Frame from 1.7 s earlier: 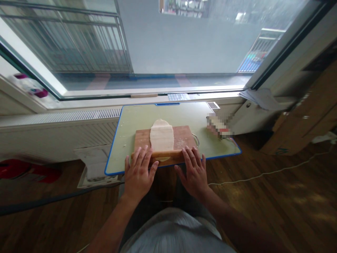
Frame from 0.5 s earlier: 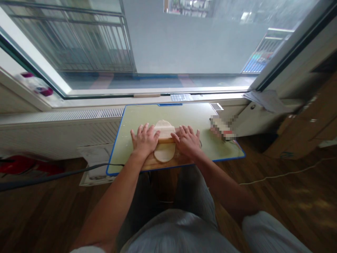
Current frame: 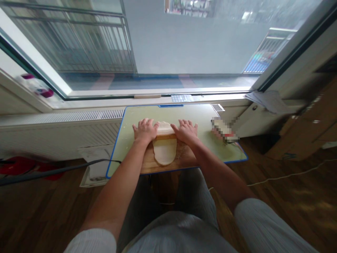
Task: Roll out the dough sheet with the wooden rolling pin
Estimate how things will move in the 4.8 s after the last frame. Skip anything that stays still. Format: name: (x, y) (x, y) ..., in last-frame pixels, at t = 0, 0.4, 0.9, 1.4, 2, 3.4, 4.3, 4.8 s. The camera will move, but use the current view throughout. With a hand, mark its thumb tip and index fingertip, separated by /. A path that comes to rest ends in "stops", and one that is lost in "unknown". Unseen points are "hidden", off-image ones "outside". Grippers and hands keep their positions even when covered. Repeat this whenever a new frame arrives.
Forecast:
wooden rolling pin: (165, 136) (166, 139) (167, 147) (168, 155) (167, 160) (168, 163) (167, 156) (167, 161)
left hand: (157, 122)/(154, 120) (158, 126)/(154, 123) (159, 143)/(157, 136) (157, 161)/(157, 149) (155, 172)/(156, 160) (157, 173)/(156, 162) (161, 160)/(158, 148) (158, 171)/(157, 158)
right hand: (172, 123)/(179, 120) (173, 128)/(179, 122) (177, 146)/(181, 136) (180, 161)/(183, 151) (181, 172)/(182, 157) (181, 177)/(185, 160) (176, 159)/(180, 147) (180, 170)/(183, 156)

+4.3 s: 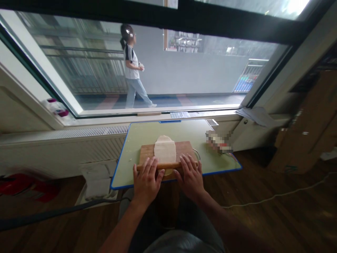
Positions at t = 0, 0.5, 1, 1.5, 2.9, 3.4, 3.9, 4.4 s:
wooden rolling pin: (167, 166) (168, 171) (166, 164) (167, 163) (167, 159) (168, 155) (167, 161) (166, 153)
left hand: (162, 170)/(159, 158) (159, 181)/(158, 168) (161, 168)/(158, 156) (161, 164)/(158, 154) (162, 157)/(158, 149) (162, 150)/(158, 143) (158, 162)/(156, 151) (156, 149)/(154, 143)
right hand: (176, 169)/(179, 158) (179, 180)/(181, 165) (176, 164)/(178, 154) (174, 162)/(177, 153) (172, 155)/(176, 147) (172, 147)/(177, 141) (179, 161)/(180, 152) (175, 147)/(178, 142)

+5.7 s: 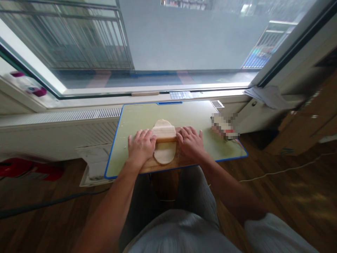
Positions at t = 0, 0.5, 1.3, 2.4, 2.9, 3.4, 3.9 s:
wooden rolling pin: (166, 140) (166, 150) (166, 161) (168, 153) (168, 145) (166, 139) (163, 133)
left hand: (154, 135)/(153, 131) (155, 155)/(154, 146) (160, 169)/(160, 159) (162, 154)/(158, 141) (160, 139)/(157, 131) (159, 129)/(156, 125) (154, 120)/(152, 122)
right hand: (178, 133)/(179, 129) (180, 153)/(181, 144) (180, 167)/(181, 155) (177, 151)/(178, 141) (176, 147)/(176, 137) (172, 134)/(173, 131) (171, 122)/(174, 120)

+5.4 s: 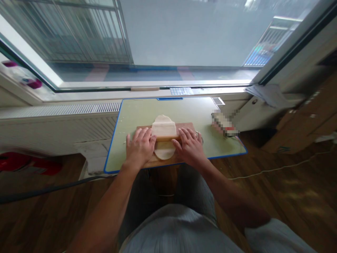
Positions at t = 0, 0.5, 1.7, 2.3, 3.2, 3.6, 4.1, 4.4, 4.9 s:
wooden rolling pin: (164, 138) (165, 148) (167, 159) (166, 150) (165, 133) (170, 127) (176, 127) (179, 125) (179, 125)
left hand: (155, 136)/(153, 130) (157, 153)/(156, 144) (157, 168)/(160, 160) (162, 154)/(160, 140) (166, 154)/(166, 143) (164, 159)/(167, 153) (163, 156)/(166, 155) (164, 143)/(164, 144) (165, 139)/(169, 135)
right hand: (174, 140)/(178, 130) (176, 155)/(177, 142) (180, 171)/(176, 156) (173, 153)/(174, 141) (168, 134)/(171, 132) (174, 132)/(175, 129) (179, 132)/(182, 132) (182, 130)/(182, 130) (181, 129)/(183, 131)

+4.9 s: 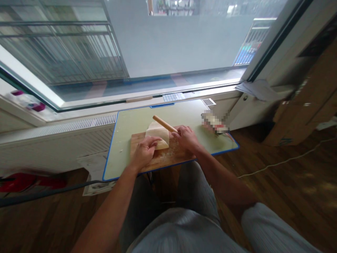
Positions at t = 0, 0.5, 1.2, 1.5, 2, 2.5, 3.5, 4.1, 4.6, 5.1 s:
wooden rolling pin: (172, 129) (172, 130) (179, 124) (187, 124) (186, 127) (178, 129) (178, 130) (162, 141) (162, 134) (162, 132)
pale oval dough sheet: (158, 136) (159, 134) (156, 109) (164, 99) (162, 143) (163, 136) (162, 134) (161, 137) stops
left hand: (158, 143)/(161, 140) (158, 136)/(156, 129) (154, 96)/(149, 87) (159, 79)/(152, 71) (149, 125)/(147, 122) (158, 115)/(159, 111) (173, 151)/(170, 145) (149, 137)/(148, 131) (148, 130)/(150, 128) (148, 127)/(149, 125)
right hand: (174, 133)/(176, 134) (174, 133)/(176, 134) (180, 126)/(181, 132) (186, 124)/(187, 129) (187, 129)/(188, 134) (181, 134)/(183, 138) (180, 136)/(183, 138) (168, 143)/(169, 140) (172, 125)/(175, 121) (172, 123)/(176, 119)

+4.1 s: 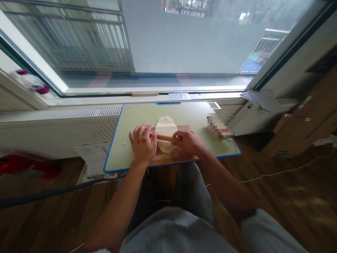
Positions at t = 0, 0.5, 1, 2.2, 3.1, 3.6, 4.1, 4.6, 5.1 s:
wooden rolling pin: (166, 138) (166, 132) (166, 130) (167, 136) (167, 130) (168, 133) stops
left hand: (154, 132)/(153, 127) (152, 126)/(155, 124) (153, 123)/(154, 121) (153, 130)/(152, 125) (155, 119)/(155, 118) (157, 125)/(156, 123) (156, 131)/(154, 125) (158, 123)/(155, 117) (158, 126)/(157, 122)
right hand: (172, 141)/(173, 138) (177, 124)/(180, 120) (177, 122)/(180, 119) (180, 131)/(183, 125) (179, 122)/(181, 118) (179, 126)/(181, 127) (182, 134)/(184, 128) (177, 123)/(181, 119) (179, 126)/(182, 122)

